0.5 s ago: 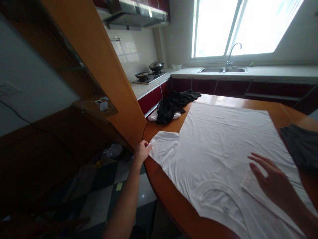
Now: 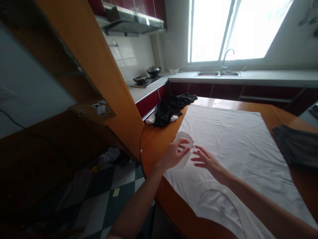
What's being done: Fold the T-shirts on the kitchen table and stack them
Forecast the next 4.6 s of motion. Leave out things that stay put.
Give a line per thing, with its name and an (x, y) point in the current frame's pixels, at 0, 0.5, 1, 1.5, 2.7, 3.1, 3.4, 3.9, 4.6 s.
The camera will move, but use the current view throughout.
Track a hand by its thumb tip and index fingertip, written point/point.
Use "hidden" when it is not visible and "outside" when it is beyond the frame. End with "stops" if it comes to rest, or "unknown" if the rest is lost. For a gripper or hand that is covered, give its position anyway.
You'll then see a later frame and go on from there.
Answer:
left hand: (186, 146)/(186, 142) (178, 139)/(182, 136) (186, 152)/(187, 142) (187, 153)/(188, 142) (166, 135)/(170, 130) (171, 139)/(176, 137) (181, 159)/(184, 151) (179, 158)/(183, 150) (178, 149)/(180, 140)
right hand: (196, 149)/(192, 147) (195, 150)/(190, 153) (196, 152)/(194, 160) (198, 153)/(194, 156) (197, 142)/(195, 138) (195, 138)/(196, 135) (194, 139)/(195, 137) (195, 138)/(195, 136) (226, 176)/(224, 164)

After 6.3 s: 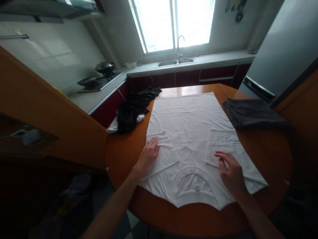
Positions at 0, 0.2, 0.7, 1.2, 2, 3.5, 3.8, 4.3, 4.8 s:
left hand: (159, 145)/(160, 138) (164, 152)/(162, 140) (168, 142)/(164, 132) (168, 143)/(165, 133) (163, 140)/(158, 133) (159, 147)/(162, 138) (155, 154)/(158, 144) (156, 162)/(158, 150) (158, 175)/(164, 167)
right hand: (221, 160)/(214, 156) (220, 160)/(213, 156) (220, 160)/(214, 157) (216, 160)/(211, 157) (215, 161)/(209, 158) (211, 161)/(211, 149) (211, 161)/(212, 150) (212, 161)/(212, 150) (232, 169)/(226, 162)

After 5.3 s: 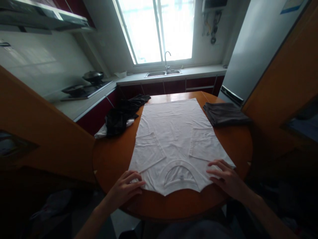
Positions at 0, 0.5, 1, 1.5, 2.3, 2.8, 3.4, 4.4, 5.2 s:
white T-shirt: (174, 135) (174, 135) (175, 135) (175, 136) (173, 129) (173, 125) (173, 121) stops
left hand: (141, 186)/(145, 183) (131, 180)/(144, 176) (127, 180)/(135, 177) (127, 181)/(134, 178) (131, 141)/(131, 141) (140, 129)/(139, 130) (142, 121)/(140, 121) (169, 124)/(168, 118) (155, 130)/(153, 124)
right hand: (211, 176)/(207, 173) (222, 176)/(210, 174) (235, 167)/(226, 164) (235, 169)/(227, 166) (215, 128)/(214, 129) (205, 119)/(204, 121) (202, 113)/(202, 114) (176, 122)/(180, 115) (188, 125)/(190, 119)

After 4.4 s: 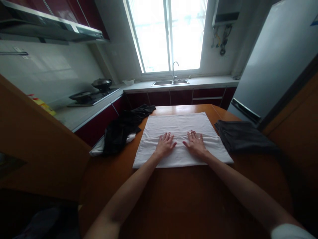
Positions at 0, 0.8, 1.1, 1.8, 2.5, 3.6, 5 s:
left hand: (176, 144)/(174, 136) (159, 150)/(157, 142) (156, 152)/(155, 145) (143, 140)/(143, 140) (143, 140)/(142, 140) (141, 141)/(141, 140) (175, 144)/(174, 138)
right hand: (184, 142)/(188, 133) (198, 148)/(201, 139) (198, 150)/(200, 142) (206, 147)/(207, 141) (216, 136)/(216, 136) (216, 135)/(215, 134) (186, 142)/(187, 135)

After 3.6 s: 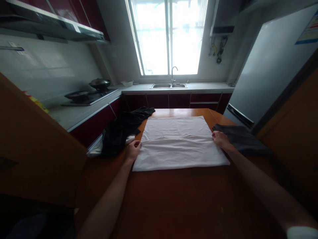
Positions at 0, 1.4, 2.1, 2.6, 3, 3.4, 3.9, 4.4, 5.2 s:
white T-shirt: (178, 142) (179, 142) (179, 142) (179, 142) (179, 142) (180, 143) (181, 157) (185, 194) (187, 198)
left hand: (140, 143)/(140, 142) (175, 146)/(173, 140) (178, 149)/(177, 141) (153, 148)/(153, 141) (142, 169)/(145, 162) (136, 170)/(143, 169) (124, 194)/(132, 192) outside outside
right hand: (214, 137)/(213, 137) (185, 145)/(186, 138) (181, 149)/(183, 141) (206, 147)/(208, 140) (216, 162)/(213, 157) (225, 167)/(221, 166) (238, 189)/(233, 189) outside outside

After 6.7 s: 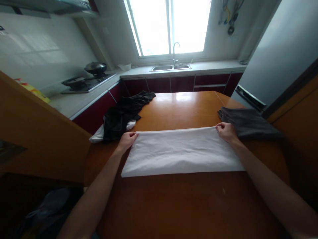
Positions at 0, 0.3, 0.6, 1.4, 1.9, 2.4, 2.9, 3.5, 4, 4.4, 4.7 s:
left hand: (140, 133)/(139, 135) (139, 132)/(139, 134) (140, 131)/(138, 128) (183, 143)/(181, 134) (179, 141)/(177, 133) (169, 137)/(167, 128) (171, 138)/(169, 130) (170, 138)/(168, 130) (144, 132)/(142, 126) (176, 142)/(173, 133) (175, 143)/(173, 134)
right hand: (217, 126)/(216, 126) (217, 125)/(216, 125) (214, 125)/(215, 123) (189, 138)/(190, 129) (206, 132)/(210, 126) (197, 134)/(199, 125) (185, 143)/(187, 133) (208, 133)/(212, 126) (208, 134)/(211, 127) (193, 139)/(193, 131) (191, 140)/(191, 131)

